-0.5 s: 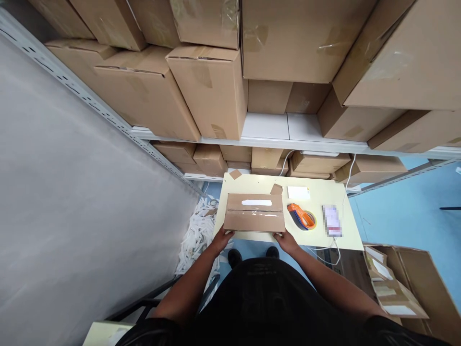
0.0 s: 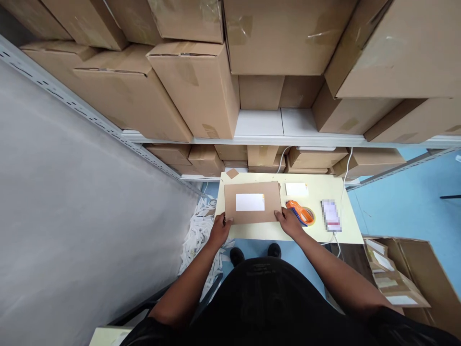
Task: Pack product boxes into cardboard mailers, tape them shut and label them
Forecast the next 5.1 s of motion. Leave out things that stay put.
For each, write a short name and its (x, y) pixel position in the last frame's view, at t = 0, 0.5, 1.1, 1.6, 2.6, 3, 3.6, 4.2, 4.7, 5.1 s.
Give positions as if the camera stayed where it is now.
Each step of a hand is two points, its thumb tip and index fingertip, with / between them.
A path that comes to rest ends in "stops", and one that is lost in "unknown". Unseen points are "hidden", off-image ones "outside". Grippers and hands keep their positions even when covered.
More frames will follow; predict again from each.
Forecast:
brown cardboard mailer box: (252, 203) (254, 195) (255, 193) (255, 193) (250, 195) (248, 202) (256, 200) (250, 209) (256, 208) (255, 203)
orange and blue tape dispenser: (301, 213) (299, 212) (301, 225) (297, 235) (280, 224) (276, 202) (276, 248) (285, 210) (288, 248) (288, 213)
left hand: (230, 217)/(230, 214) (238, 214)/(240, 210) (293, 210)/(290, 214) (282, 197)/(284, 195) (238, 189)/(232, 179) (244, 237)/(245, 213) (263, 228)/(256, 207) (259, 235)/(262, 208) (271, 230)/(266, 204) (262, 244)/(264, 214)
right hand: (278, 211)/(278, 213) (299, 220)/(299, 219) (305, 229)/(305, 236) (303, 226)/(296, 236) (284, 216)/(277, 221) (281, 194)/(274, 200) (280, 236)/(271, 246) (286, 201)/(282, 209) (291, 238)/(283, 246) (291, 207)/(285, 211)

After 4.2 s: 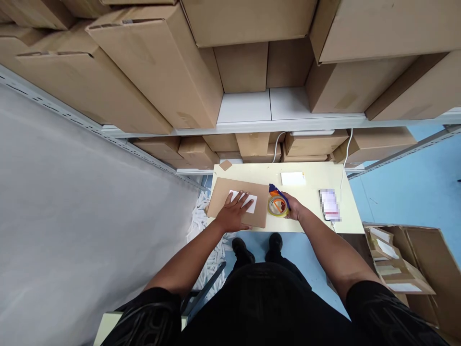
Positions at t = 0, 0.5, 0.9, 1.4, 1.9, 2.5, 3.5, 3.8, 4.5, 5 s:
brown cardboard mailer box: (238, 203) (245, 201) (244, 196) (242, 192) (253, 185) (241, 183) (236, 189) (235, 188) (232, 191) (236, 197)
orange and blue tape dispenser: (278, 202) (280, 240) (282, 204) (282, 214) (280, 216) (279, 217) (283, 241) (254, 232) (299, 214) (299, 172)
left hand: (249, 228)/(252, 200) (263, 223)/(256, 196) (252, 237)/(254, 207) (248, 228)/(251, 202) (273, 214)/(266, 191) (229, 219)/(252, 209) (264, 212)/(260, 187) (264, 210)/(260, 186) (265, 212)/(260, 187) (253, 201)/(249, 188)
right hand: (280, 192)/(276, 200) (284, 230)/(276, 238) (285, 198)/(279, 203) (286, 206)/(278, 213) unknown

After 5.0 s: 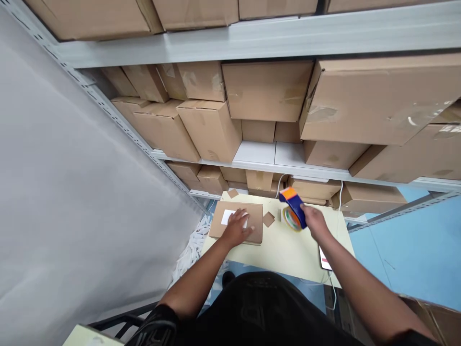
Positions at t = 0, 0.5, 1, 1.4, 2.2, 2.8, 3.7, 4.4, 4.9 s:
orange and blue tape dispenser: (293, 209) (270, 153) stops
white shipping label: (292, 217) (292, 217) (292, 217) (292, 217) (292, 217) (292, 217) (297, 216) (278, 204) (276, 210)
left hand: (251, 229)/(250, 216) (215, 233)/(215, 226) (214, 239)/(216, 227) (210, 237)/(214, 225) (212, 229)/(215, 219) (278, 230)/(279, 229) (298, 215)/(298, 216) (277, 199)/(275, 198) (274, 208)/(271, 210)
right hand: (301, 204)/(299, 214) (267, 154)/(276, 154) unknown

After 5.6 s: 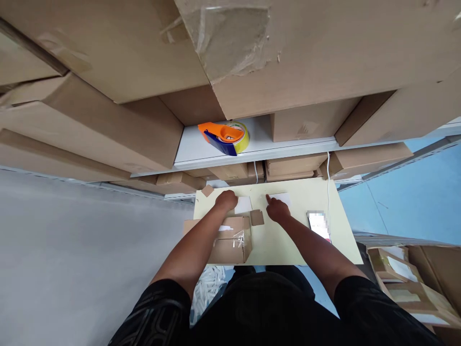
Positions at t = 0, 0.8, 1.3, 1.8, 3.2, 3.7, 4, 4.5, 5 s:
white shipping label: (243, 205) (244, 237) (146, 326) (129, 338) (176, 296) (169, 305) (165, 315) (176, 291) (173, 295)
left hand: (239, 200)/(236, 201) (211, 284)/(216, 275) outside outside (153, 341)/(157, 336) outside (157, 329)/(161, 329) (159, 299)/(159, 301) (141, 282)/(144, 281)
right hand: (271, 207)/(268, 194) (232, 259)/(238, 251) (139, 343)/(160, 323) outside/(148, 331) (165, 317)/(178, 306) (163, 318)/(177, 305) (169, 317)/(181, 297) (172, 291)/(180, 293) (174, 291)/(190, 286)

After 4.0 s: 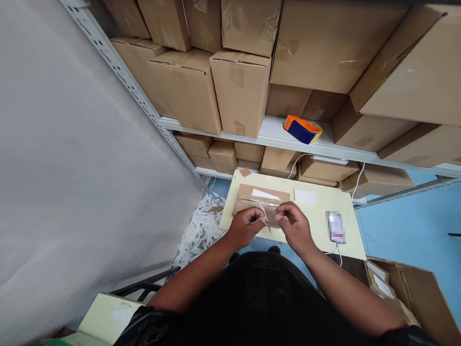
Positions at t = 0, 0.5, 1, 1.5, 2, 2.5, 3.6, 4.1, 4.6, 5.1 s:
brown cardboard mailer box: (261, 204) (261, 204) (261, 204) (261, 204) (261, 204) (261, 204) (260, 205) (278, 192) (393, 224) outside
white shipping label: (267, 215) (256, 214) (267, 209) (262, 205) (263, 201) (260, 200) (259, 200) (278, 186) (389, 216) outside
left hand: (266, 219)/(262, 224) (231, 223)/(230, 224) (182, 223)/(182, 224) (243, 206)/(248, 215) (252, 200)/(249, 206) (247, 200)/(250, 193) (236, 206)/(235, 198) unknown
right hand: (272, 215)/(276, 209) (268, 205)/(267, 211) (272, 204)/(272, 210) (279, 218)/(279, 215) (274, 209)/(271, 208) (271, 209)/(268, 203) (283, 214)/(281, 210) (319, 209)/(308, 203) outside/(440, 261) outside

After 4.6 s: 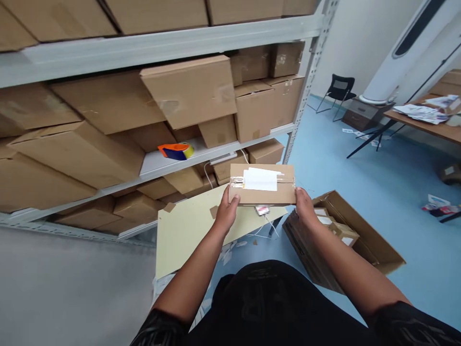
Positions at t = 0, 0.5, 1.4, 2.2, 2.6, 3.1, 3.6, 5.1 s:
brown cardboard mailer box: (262, 185) (336, 189) (324, 204) hidden hidden hidden hidden hidden
white shipping label: (260, 180) (336, 184) (322, 202) hidden hidden hidden hidden hidden
right hand: (298, 187)/(291, 191) (374, 205)/(362, 207) (311, 206)/(308, 210) (267, 199)/(261, 197) (269, 205)/(269, 202) (206, 242)/(208, 235) (139, 294)/(144, 286) outside

